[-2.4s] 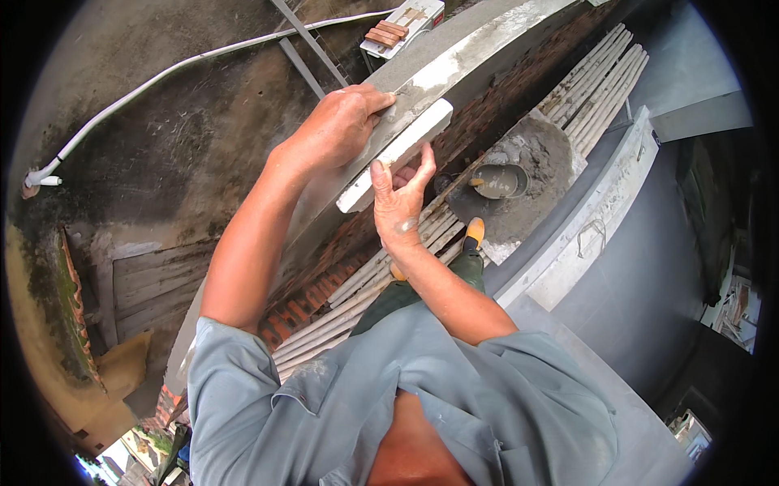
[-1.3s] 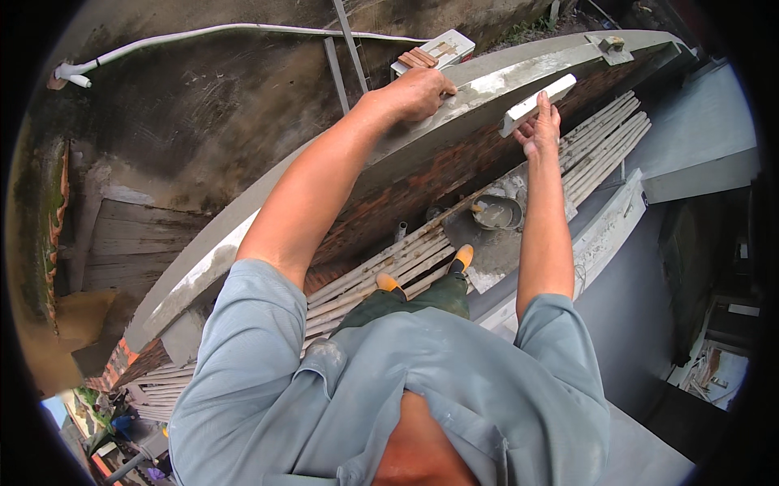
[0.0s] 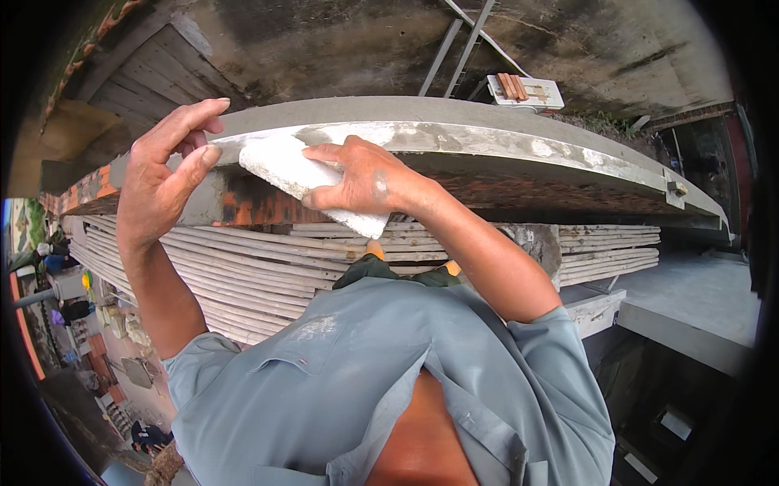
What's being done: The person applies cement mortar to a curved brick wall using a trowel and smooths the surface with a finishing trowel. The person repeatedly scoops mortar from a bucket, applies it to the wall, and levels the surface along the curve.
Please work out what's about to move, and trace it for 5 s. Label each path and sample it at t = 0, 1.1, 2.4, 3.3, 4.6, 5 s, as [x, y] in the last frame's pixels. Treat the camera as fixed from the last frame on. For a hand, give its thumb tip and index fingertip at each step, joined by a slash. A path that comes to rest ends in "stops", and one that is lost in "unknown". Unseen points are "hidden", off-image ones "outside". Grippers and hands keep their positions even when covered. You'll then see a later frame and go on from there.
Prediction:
white foam float: [310, 185] [140, 179] [438, 195] [319, 165] [274, 166] [257, 166]
left hand: [214, 153]/[222, 105] [148, 191]/[131, 182] [473, 202]/[411, 197] [345, 156]/[313, 179] [266, 164]/[271, 162] [247, 163]/[225, 180]
right hand: [314, 210]/[318, 163] [472, 133]/[468, 107] [576, 154]/[561, 142] [581, 161]/[563, 145] [581, 168]/[564, 148] [581, 169]/[564, 149]

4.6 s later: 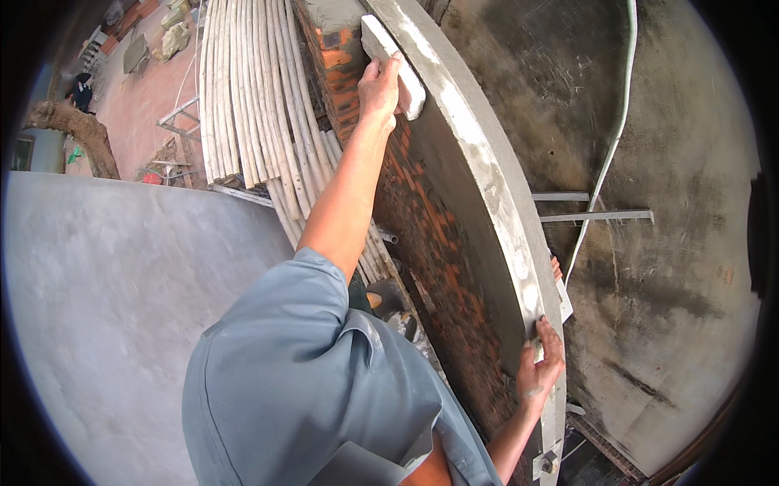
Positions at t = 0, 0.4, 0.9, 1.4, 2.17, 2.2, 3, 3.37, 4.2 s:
white foam float: [393, 66] [390, 46] [433, 115] [396, 82] [412, 108] [417, 115] [453, 200] [445, 191] [391, 61]
left hand: [393, 56]/[395, 63] [393, 32]/[365, 26] [449, 137]/[415, 106] [408, 96]/[380, 62] [425, 120]/[394, 80] [429, 128]/[400, 87] [470, 220]/[439, 184] [464, 197]/[427, 174] [396, 49]/[391, 53]

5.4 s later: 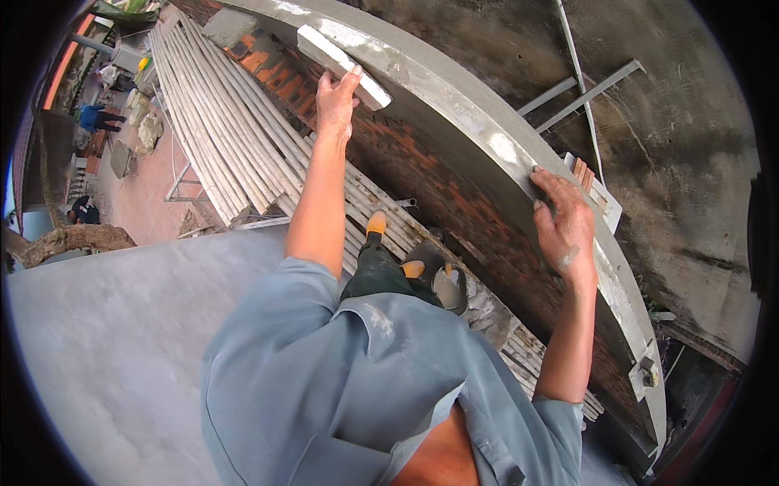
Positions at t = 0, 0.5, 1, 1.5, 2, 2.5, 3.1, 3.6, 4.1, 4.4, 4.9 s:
white foam float: [343, 67] [413, 103] [293, 35] [400, 98] [341, 72] [494, 205] [510, 313] [537, 357] [579, 293] [519, 216] [552, 262]
left hand: [361, 71]/[333, 71] [438, 136]/[382, 98] [303, 36]/[270, 32] [426, 136]/[377, 94] [362, 85]/[332, 71] [483, 246]/[476, 184] [469, 304]/[531, 295] [486, 112]/[487, 101] [472, 115]/[471, 99] stops
right hand: [546, 207]/[540, 179] [547, 211]/[540, 181] [546, 213]/[542, 180] [549, 209]/[542, 179] [550, 200]/[545, 171] [577, 189]/[576, 160] [491, 347]/[547, 305] [533, 363]/[541, 349] [590, 285]/[577, 300] [521, 195]/[516, 232] [559, 247]/[553, 275]

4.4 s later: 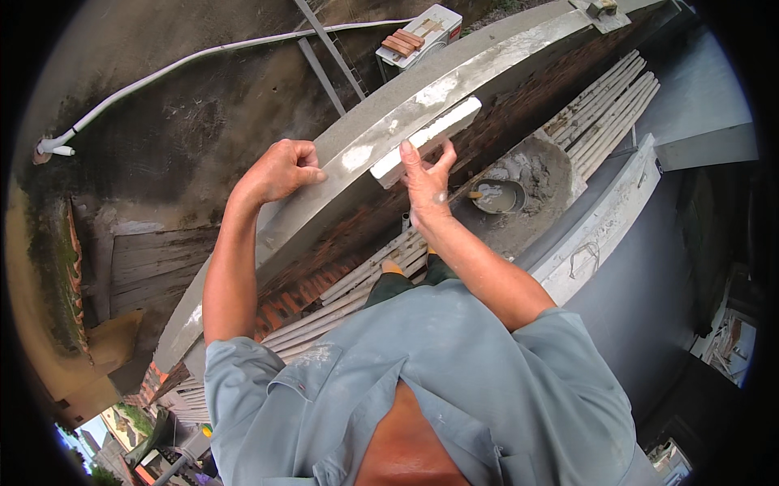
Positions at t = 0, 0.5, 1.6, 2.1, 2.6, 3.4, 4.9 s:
white foam float: [426, 141] [477, 111] [442, 131] [474, 102] [535, 69] [572, 203] [554, 289]
rectangular finishing trowel: [601, 11] [601, 11] [601, 11] [601, 11] [601, 11] [601, 11] [535, 195]
left hand: [322, 177]/[305, 175] [326, 175]/[308, 171] [326, 173]/[307, 170] [325, 173]/[308, 170] [312, 184]/[299, 180] [588, 1]/outside [530, 182]/[517, 179]
right hand: [404, 141]/[443, 143] [461, 105]/[491, 108] [429, 128]/[459, 127] [460, 103]/[486, 103] [534, 57]/[543, 71] [572, 202]/[573, 208] [554, 287]/[559, 294]

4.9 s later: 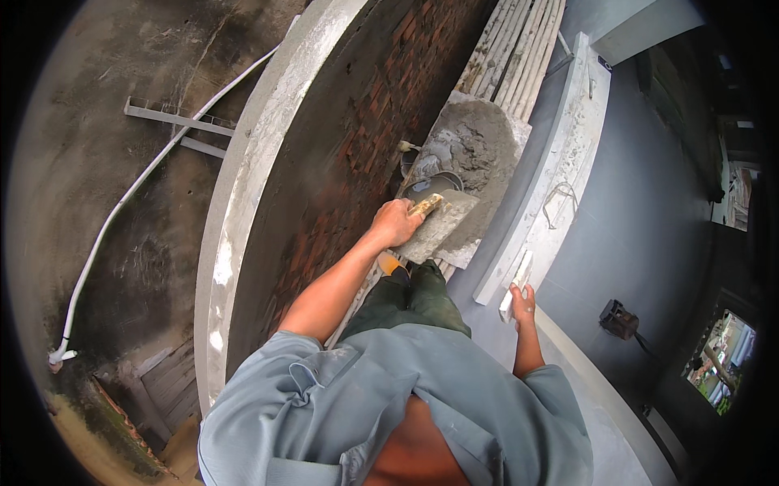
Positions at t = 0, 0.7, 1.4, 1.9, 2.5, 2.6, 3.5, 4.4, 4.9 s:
white foam float: [516, 284] [505, 299] [511, 277] [513, 239] [494, 220] [493, 225] [489, 235] [505, 257] [507, 253]
rectangular finishing trowel: [437, 222] [416, 230] [432, 199] [418, 205] stops
long metal straightedge: [229, 231] [229, 231] [229, 231] [229, 231] [229, 231] [229, 231] [239, 223] [252, 157] [265, 112]
left hand: [422, 216]/[410, 214] [410, 225]/[399, 225] [422, 206]/[418, 203] [436, 221]/[434, 208] [228, 359]/[194, 340] [231, 369]/[196, 351] [229, 358]/[205, 343] [220, 360]/[191, 342] [217, 321]/[194, 300]
right hand: [513, 286]/[525, 284] [500, 304]/[514, 298] [509, 282]/[517, 275] [512, 243]/[519, 236] [489, 227]/[503, 211] [487, 232]/[502, 217] [480, 243]/[499, 229] [497, 261]/[515, 252] [498, 259]/[517, 249]

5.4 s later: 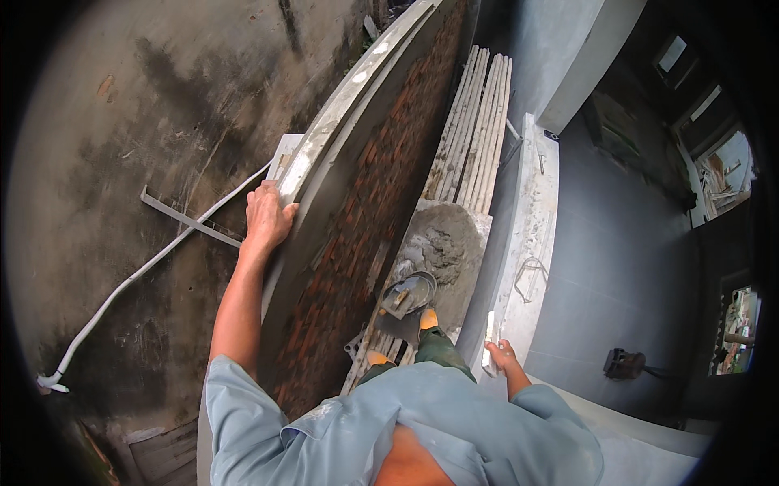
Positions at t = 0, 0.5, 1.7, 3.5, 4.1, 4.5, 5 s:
white foam float: [491, 343] [496, 337] [504, 351] [492, 348] stops
long metal straightedge: [292, 182] [292, 180] [324, 128] [322, 141] [325, 136] [317, 151] [314, 156]
left hand: [295, 208]/[276, 196] [251, 307]/[230, 280] [340, 146]/[317, 140] [334, 162]/[314, 154] [336, 154]/[317, 146] [329, 148]/[316, 150] [338, 159]/[317, 145]
right hand: [485, 345]/[501, 341] [490, 341]/[507, 337] [500, 353]/[513, 353] [486, 352]/[502, 349] stops

